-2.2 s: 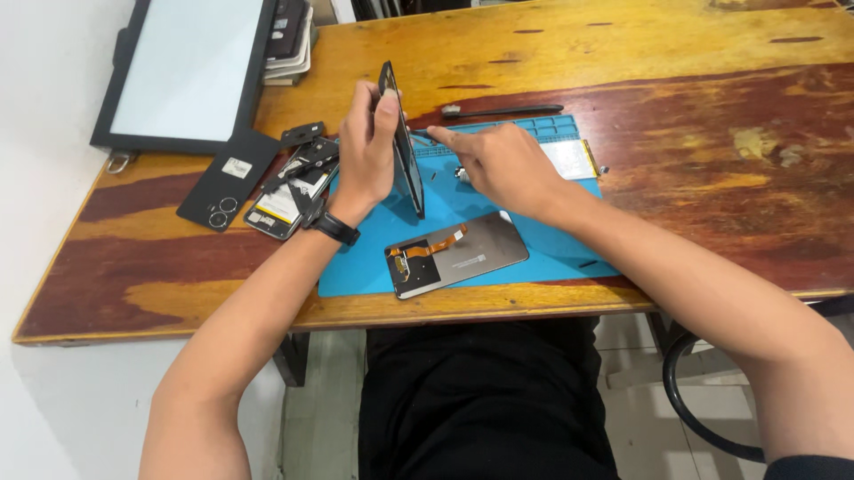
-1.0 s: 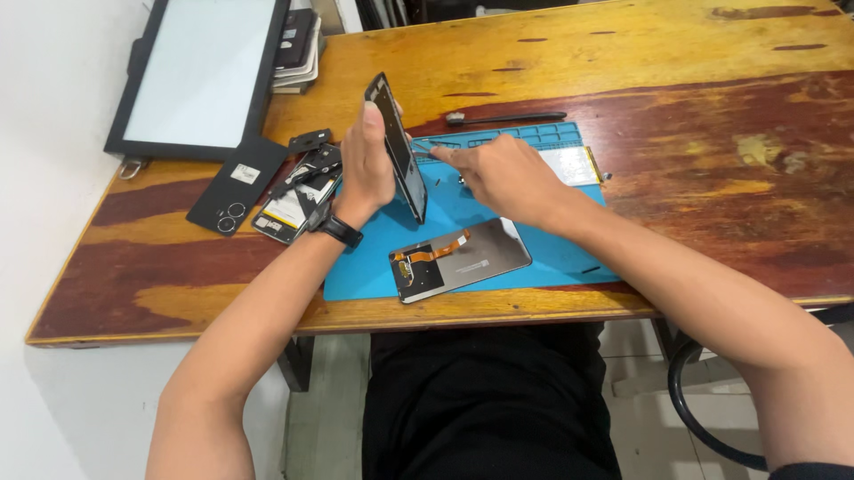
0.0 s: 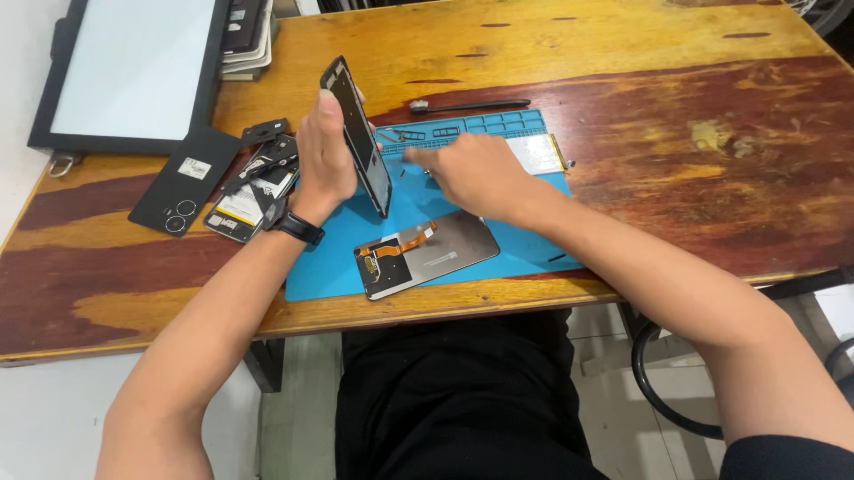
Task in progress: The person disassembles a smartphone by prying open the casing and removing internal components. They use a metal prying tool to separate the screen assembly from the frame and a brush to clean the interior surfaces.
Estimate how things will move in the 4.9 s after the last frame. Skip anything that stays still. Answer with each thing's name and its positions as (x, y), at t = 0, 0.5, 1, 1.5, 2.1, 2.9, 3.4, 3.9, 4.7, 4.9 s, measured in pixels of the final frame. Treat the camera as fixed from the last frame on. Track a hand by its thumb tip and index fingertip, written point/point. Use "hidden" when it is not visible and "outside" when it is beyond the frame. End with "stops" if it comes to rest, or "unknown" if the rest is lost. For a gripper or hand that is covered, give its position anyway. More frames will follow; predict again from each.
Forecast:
black and silver phone frame: (360, 137) (362, 140) (356, 140) (403, 139) (395, 137) (374, 161) (378, 170) (378, 166) stops
blue-handled metal pry tool: (402, 159) (404, 155) (401, 164) (409, 142) (419, 109) (397, 98) (401, 106) (401, 96) stops
left hand: (325, 98)/(361, 104) (330, 105)/(364, 101) (316, 92)/(362, 109) (432, 157)/(386, 107) (421, 156)/(383, 83) (302, 90)/(389, 78) (306, 91)/(393, 83) stops
right hand: (439, 172)/(408, 150) (432, 169)/(413, 159) (434, 174)/(406, 159) (439, 174)/(435, 176) (426, 110)/(443, 114) (432, 126)/(399, 94) (432, 130)/(404, 99) (435, 124)/(405, 93) stops

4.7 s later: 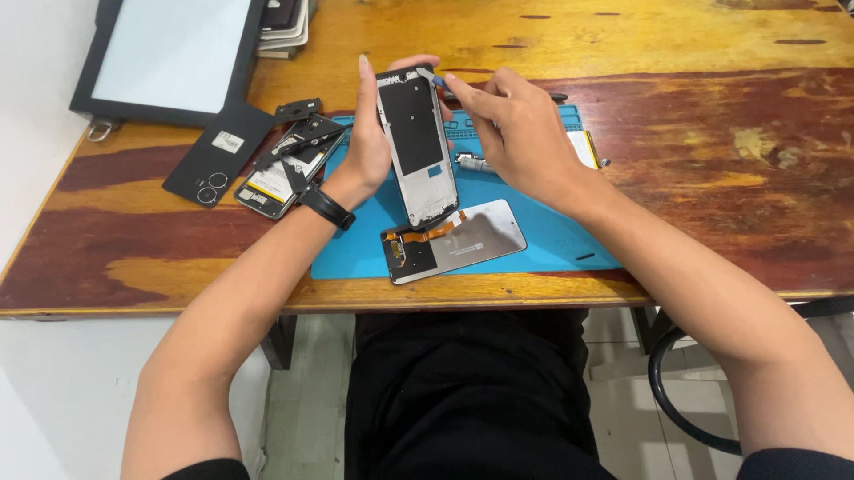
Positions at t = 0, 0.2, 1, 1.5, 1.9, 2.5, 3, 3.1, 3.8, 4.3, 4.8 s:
black and silver phone frame: (416, 145) (416, 145) (418, 146) (420, 154) (420, 154) (428, 151) stops
blue-handled metal pry tool: (442, 83) (442, 81) (440, 79) (441, 88) (442, 88) (451, 82) (454, 84) (455, 87) (443, 118) (446, 120) hidden
left hand: (358, 67)/(437, 64) (357, 66)/(436, 63) (359, 67)/(434, 64) (360, 71)/(436, 68) (362, 73)/(435, 66) (382, 85)/(439, 64) (388, 82)/(436, 59) (393, 85)/(432, 59) (409, 97)/(433, 59) (409, 94)/(433, 63) (400, 87)/(426, 57)
right hand: (473, 113)/(445, 81) (474, 111)/(448, 76) (472, 112)/(447, 76) (471, 117)/(447, 82) (472, 117)/(446, 84) (492, 117)/(456, 79) (492, 119)/(460, 83) (496, 122)/(460, 82) (477, 134)/(444, 111) (475, 134)/(448, 114) (473, 152)/(452, 140)

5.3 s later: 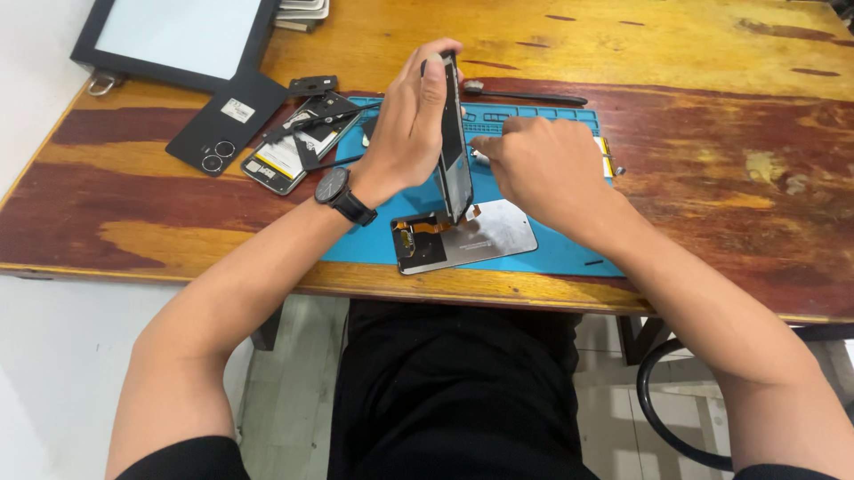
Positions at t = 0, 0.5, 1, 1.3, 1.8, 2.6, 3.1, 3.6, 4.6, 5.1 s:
black and silver phone frame: (454, 137) (450, 134) (450, 136) (450, 136) (450, 140) (437, 118) (450, 120) (449, 126) (451, 129) (448, 136)
left hand: (433, 65)/(460, 46) (419, 66)/(445, 49) (421, 62)/(448, 47) (421, 62)/(450, 47) (426, 73)/(460, 50) (393, 53)/(466, 37) (417, 68)/(485, 52) (410, 63)/(485, 51) (411, 73)/(486, 54) (377, 40)/(477, 41)
right hand: (500, 153)/(475, 143) (497, 160)/(475, 151) (497, 171)/(474, 169) (501, 181)/(476, 183) (497, 188)/(474, 194) (470, 114)/(454, 76) (474, 117)/(454, 79) (470, 117)/(452, 81) (468, 118)/(452, 105) (478, 113)/(462, 77)

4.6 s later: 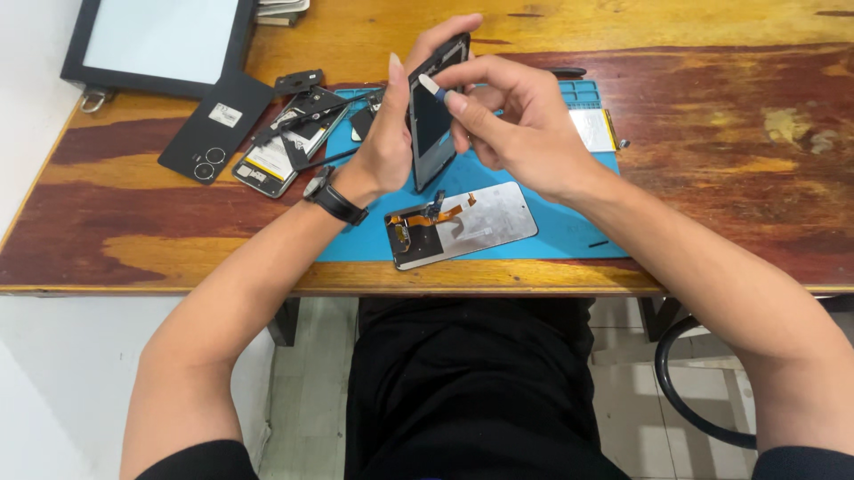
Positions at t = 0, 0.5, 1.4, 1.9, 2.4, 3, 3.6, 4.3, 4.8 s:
black and silver phone frame: (434, 116) (435, 123) (444, 136) (441, 129) (436, 99) (442, 87) stops
blue-handled metal pry tool: (443, 96) (453, 74) (447, 86) (447, 84) (456, 86) (455, 91) (454, 85) stops
left hand: (383, 59)/(466, 31) (349, 27)/(458, 16) (374, 59)/(463, 35) (374, 68)/(458, 32) (394, 105)/(438, 12) (415, 95)/(435, 11) (411, 95)/(438, 15) (408, 89)/(436, 6) (410, 94)/(437, 6)
right hand: (452, 103)/(434, 89) (463, 95)/(443, 59) (464, 99)/(435, 66) (463, 98)/(433, 64) (461, 100)/(436, 65) (459, 103)/(434, 71) (461, 101)/(432, 63) stops

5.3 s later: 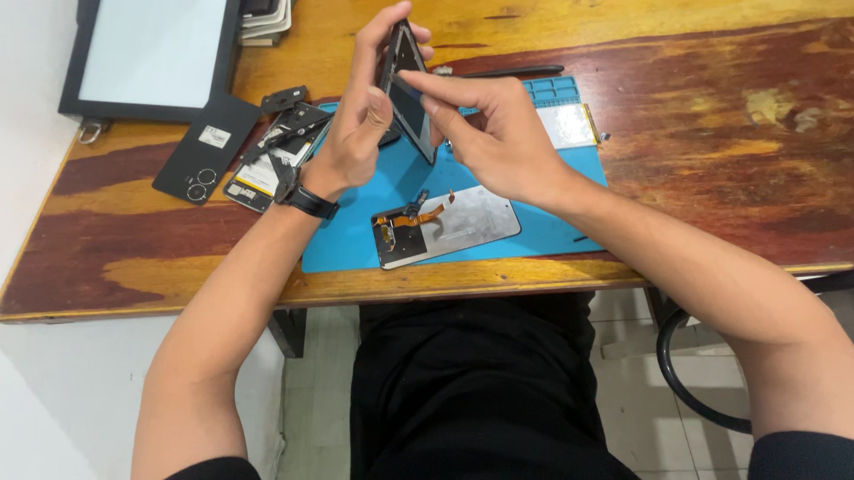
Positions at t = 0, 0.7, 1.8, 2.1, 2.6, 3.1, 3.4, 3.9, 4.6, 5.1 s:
black and silver phone frame: (410, 93) (415, 99) (417, 93) (420, 91) (418, 98) (409, 95) (399, 85) stops
blue-handled metal pry tool: (419, 95) hidden (434, 118) (433, 118) (429, 118) (430, 130) (439, 128) (449, 137) (446, 142) (454, 138)
left hand: (375, 105)/(399, 16) (387, 106)/(407, 29) (375, 104)/(411, 19) (368, 81)/(420, 23) (366, 74)/(435, 37) (349, 67)/(412, 32) (333, 48)/(409, 45) (325, 50)/(393, 44) (339, 55)/(406, 56) (330, 41)/(395, 39)
right hand: (432, 106)/(401, 74) (442, 121)/(402, 95) (455, 125)/(402, 115) (457, 126)/(405, 114) (442, 141)/(394, 118) (441, 148)/(393, 124) (439, 143)/(407, 134) (460, 154)/(423, 148) (456, 153)/(434, 155) (468, 128)/(443, 125)

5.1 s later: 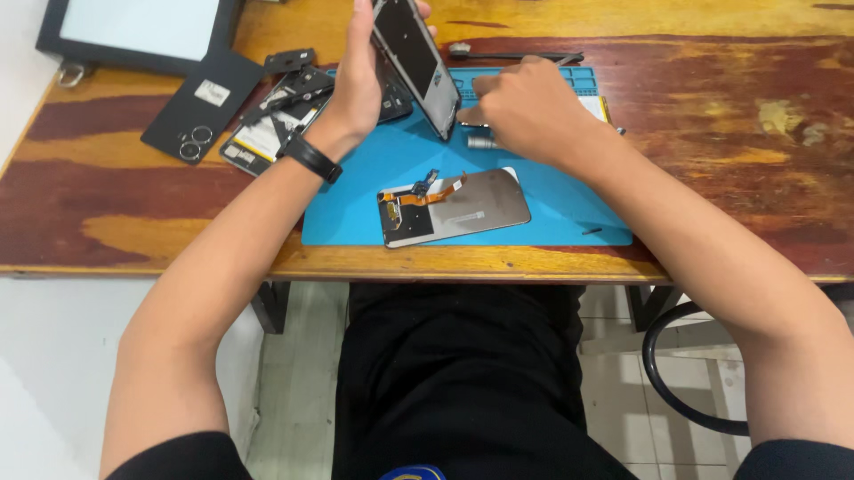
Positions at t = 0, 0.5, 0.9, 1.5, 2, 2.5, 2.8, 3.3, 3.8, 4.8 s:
black and silver phone frame: (416, 60) (419, 64) (418, 63) (403, 80) (399, 80) (396, 82) (398, 85) (402, 89) (402, 83) (410, 85)
blue-handled metal pry tool: (470, 124) (458, 131) (449, 137) (433, 147) (432, 141) (420, 152) (413, 161) (417, 167) (419, 129) (423, 85)
left hand: (356, 7)/(421, 14) (372, 22)/(418, 18) (366, 5)/(425, 17) (370, 15)/(436, 42) (365, 26)/(428, 38) (358, 19)/(425, 43) (356, 20)/(424, 45) (358, 26)/(419, 42) (361, 25)/(429, 43) (375, 36)/(442, 34)
right hand: (486, 115)/(459, 110) (493, 122)/(458, 121) (498, 100)/(469, 98) (449, 152)/(438, 142) (460, 143)/(442, 136) (445, 158)/(426, 146) (438, 168)/(423, 157) (437, 170)/(427, 163) (436, 143)/(426, 128) (448, 106)/(420, 78)

